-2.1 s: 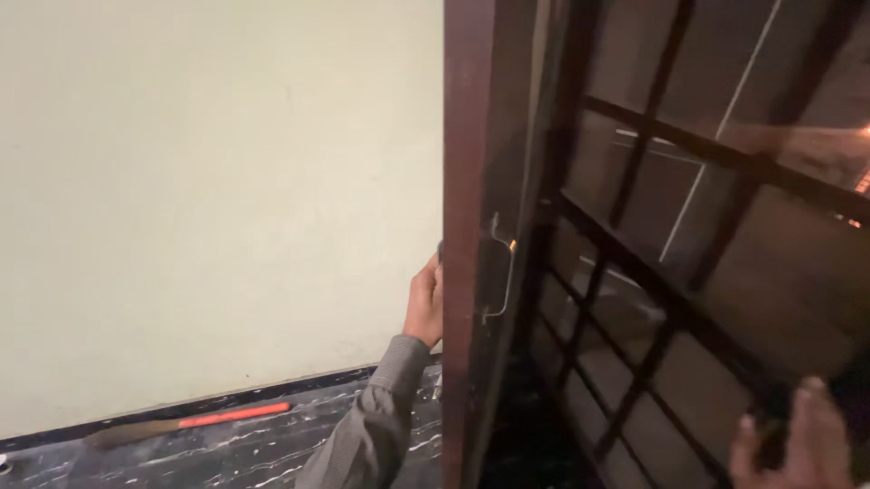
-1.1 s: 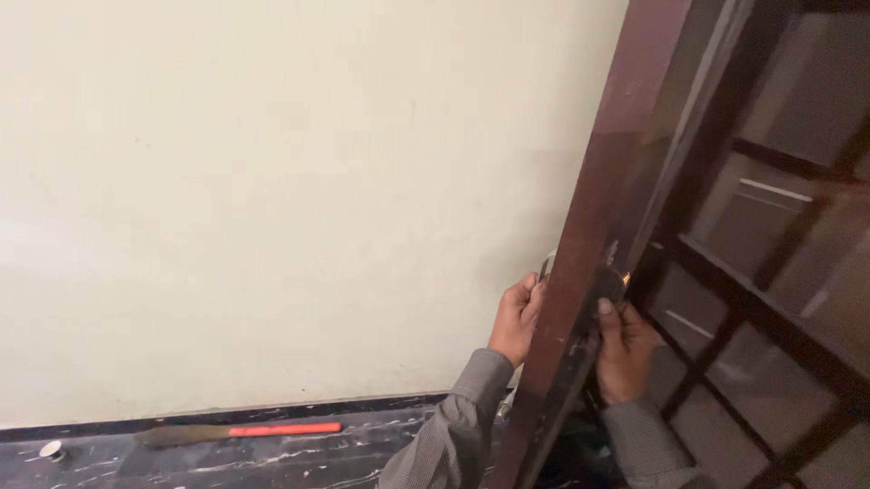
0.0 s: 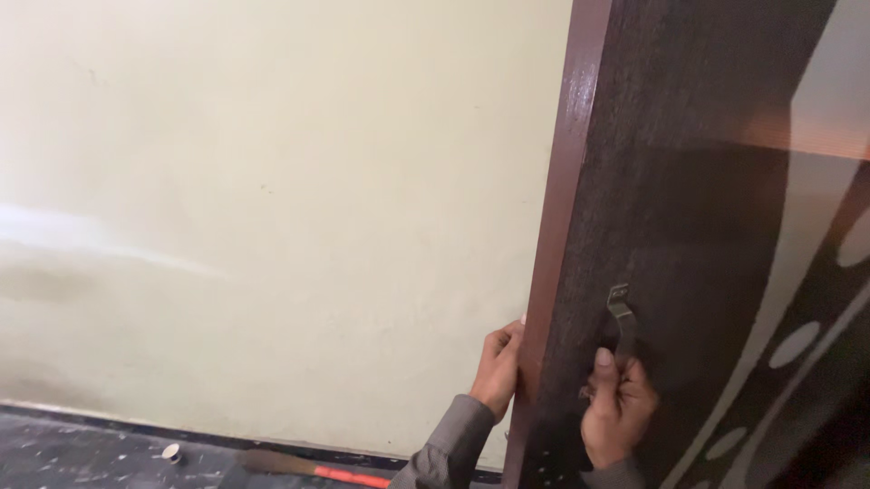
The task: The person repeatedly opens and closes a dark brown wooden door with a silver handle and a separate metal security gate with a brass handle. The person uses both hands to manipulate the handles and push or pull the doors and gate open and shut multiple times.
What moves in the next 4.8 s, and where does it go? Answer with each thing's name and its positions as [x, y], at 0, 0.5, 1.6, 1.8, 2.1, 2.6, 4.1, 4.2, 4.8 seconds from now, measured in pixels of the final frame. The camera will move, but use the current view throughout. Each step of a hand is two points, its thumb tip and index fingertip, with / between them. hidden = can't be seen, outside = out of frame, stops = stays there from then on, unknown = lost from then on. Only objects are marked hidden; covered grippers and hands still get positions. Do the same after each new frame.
dark brown patterned wooden door: [707, 244] [672, 242] [710, 286] [720, 279] [718, 274] [694, 256] stops
left hand: [523, 318]/[547, 332] [475, 299]/[481, 308] [471, 272]/[453, 233] [476, 259]/[457, 219] [481, 249]/[461, 208] [489, 246]/[464, 207] [485, 266]/[471, 235] [489, 278]/[480, 253] [640, 401]/[641, 372]
right hand: [605, 353]/[598, 374] [555, 324]/[551, 342] [596, 311]/[593, 325] [604, 300]/[600, 314] [600, 291]/[597, 305] [601, 285]/[597, 301] [585, 338]/[613, 314] [590, 353]/[619, 327] [702, 470]/[754, 445]

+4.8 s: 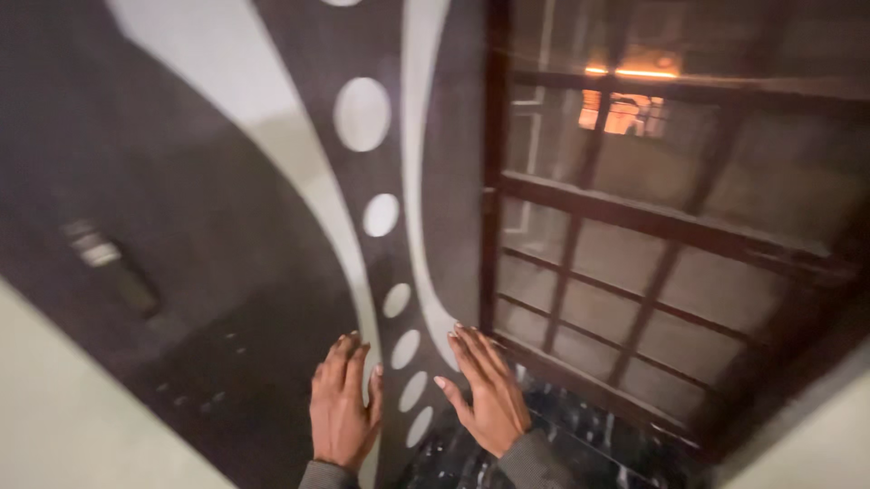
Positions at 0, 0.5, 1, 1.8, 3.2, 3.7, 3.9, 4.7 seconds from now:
left hand: [375, 367]/[361, 343] [561, 353]/[545, 316] [809, 393]/[793, 345] outside outside unknown
right hand: [441, 380]/[455, 333] [599, 381]/[626, 339] [858, 436]/outside outside unknown

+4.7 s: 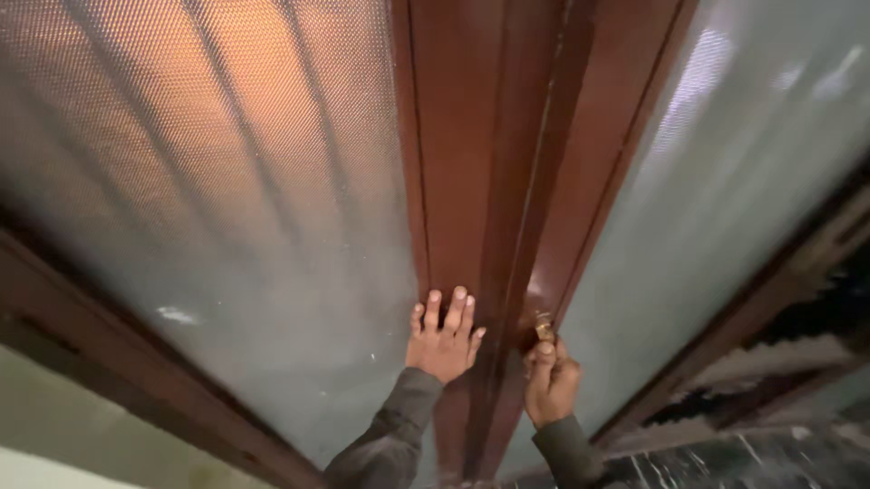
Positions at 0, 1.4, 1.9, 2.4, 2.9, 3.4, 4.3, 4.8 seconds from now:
wood-framed frosted glass panel with brass handle: [693, 217] [687, 209] [683, 223] [680, 247] [738, 306] [800, 312] [657, 223] [581, 220]
left hand: [479, 326]/[469, 297] [463, 319]/[454, 290] [460, 317]/[451, 287] [469, 316]/[457, 277] [591, 378]/[589, 362] [739, 476]/[737, 394] [714, 450]/[679, 357] [714, 418]/[661, 337]
right hand: [545, 341]/[530, 352] [517, 338]/[521, 331] [524, 355]/[527, 344] [575, 400]/[572, 384] [674, 467]/[657, 442] outside/[704, 476] outside outside

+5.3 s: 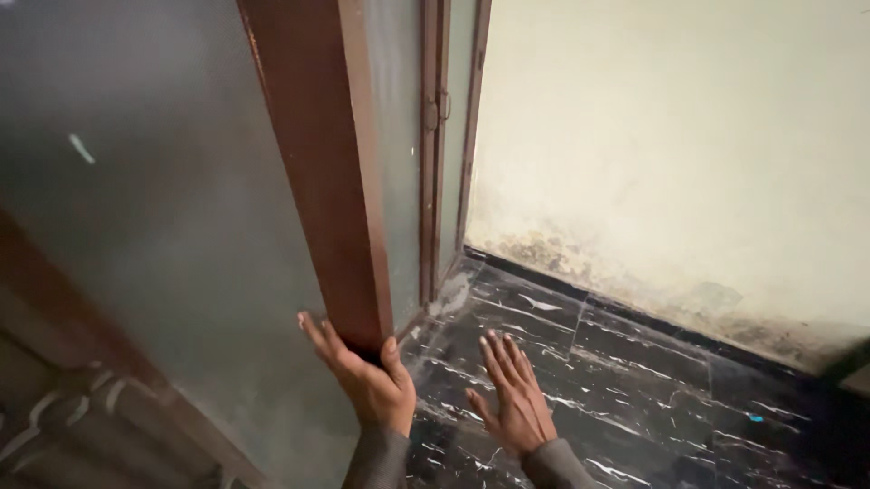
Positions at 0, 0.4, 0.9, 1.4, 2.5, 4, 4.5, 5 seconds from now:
wood-framed frosted glass panel with brass handle: [197, 244] [140, 279] outside outside hidden [101, 317] stops
wood-framed frosted glass panel with brass handle: [401, 163] [401, 163] [401, 163] [401, 163] [401, 163] [278, 33] [276, 43] [280, 56]
wood-framed frosted glass panel with brass handle: [455, 136] [455, 136] [455, 136] [455, 136] [455, 136] outside [391, 2] [395, 20]
left hand: [390, 337]/[322, 318] [378, 352]/[299, 348] [251, 398]/[140, 420] [180, 408]/[76, 444] [391, 227]/[366, 216] [314, 151]/[314, 163] [317, 156]/[303, 166] [318, 172]/[305, 182]
right hand: [468, 391]/[486, 337] [468, 389]/[483, 335] [428, 386]/[433, 331] [414, 351]/[417, 298] [451, 226]/[448, 196] [343, 140]/[345, 150] [344, 135]/[345, 146] [350, 154]/[350, 161]

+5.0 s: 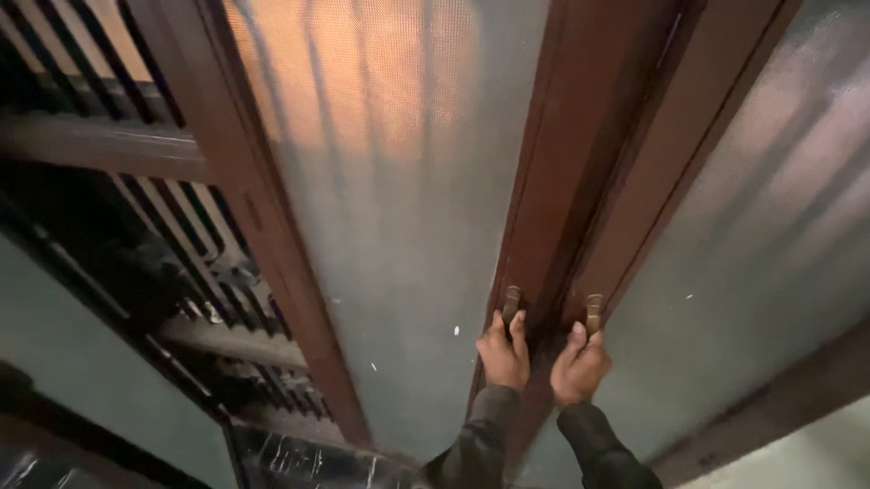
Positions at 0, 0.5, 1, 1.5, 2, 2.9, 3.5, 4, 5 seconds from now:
wood-framed frosted glass panel with brass handle: [401, 224] [371, 247] [366, 262] [338, 278] [310, 286] [231, 342] [226, 322] [224, 299] outside
wood-framed frosted glass panel with brass handle: [741, 265] [699, 243] [661, 212] [624, 208] [677, 225] stops
left hand: [519, 315]/[502, 310] [481, 316]/[464, 315] [466, 347]/[457, 349] [422, 402]/[411, 400] [368, 460]/[342, 451] outside outside outside outside/[255, 468]
right hand: [579, 326]/[578, 329] [541, 328]/[544, 337] [533, 334]/[542, 323] [528, 351]/[543, 332] [451, 421]/[454, 376] outside/[369, 455] outside/[369, 464] outside/[373, 450] outside/[377, 441]

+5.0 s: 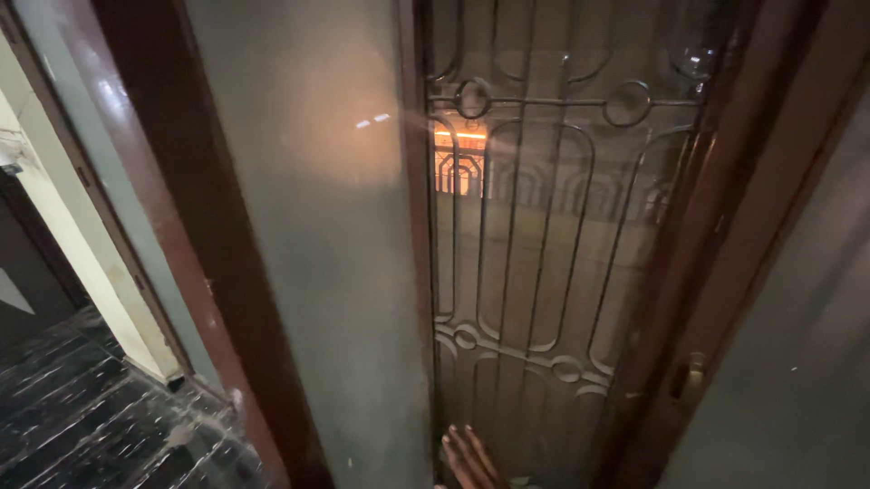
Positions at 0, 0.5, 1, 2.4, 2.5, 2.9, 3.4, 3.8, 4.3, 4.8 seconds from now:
wood-framed frosted glass panel with brass handle: [795, 312] [795, 312] [795, 312] [707, 278] [708, 276] [702, 272] [694, 264] [713, 265] [786, 297] [814, 297]
left hand: [341, 438]/[346, 423] [403, 411]/[399, 394] [435, 413]/[437, 390] [445, 419]/[435, 380] [445, 418]/[436, 377] [449, 417]/[439, 381] [458, 415]/[441, 380] [466, 423]/[451, 381] [497, 438]/[479, 386] [504, 450]/[490, 393]
right hand: [430, 479]/[444, 432] [438, 447]/[455, 405] [463, 417]/[476, 382] [517, 340]/[528, 353] [523, 338]/[524, 358] [529, 339]/[531, 354] [533, 351]/[538, 369] [553, 364]/[561, 364] [633, 410]/[630, 414] [683, 456]/[684, 439]

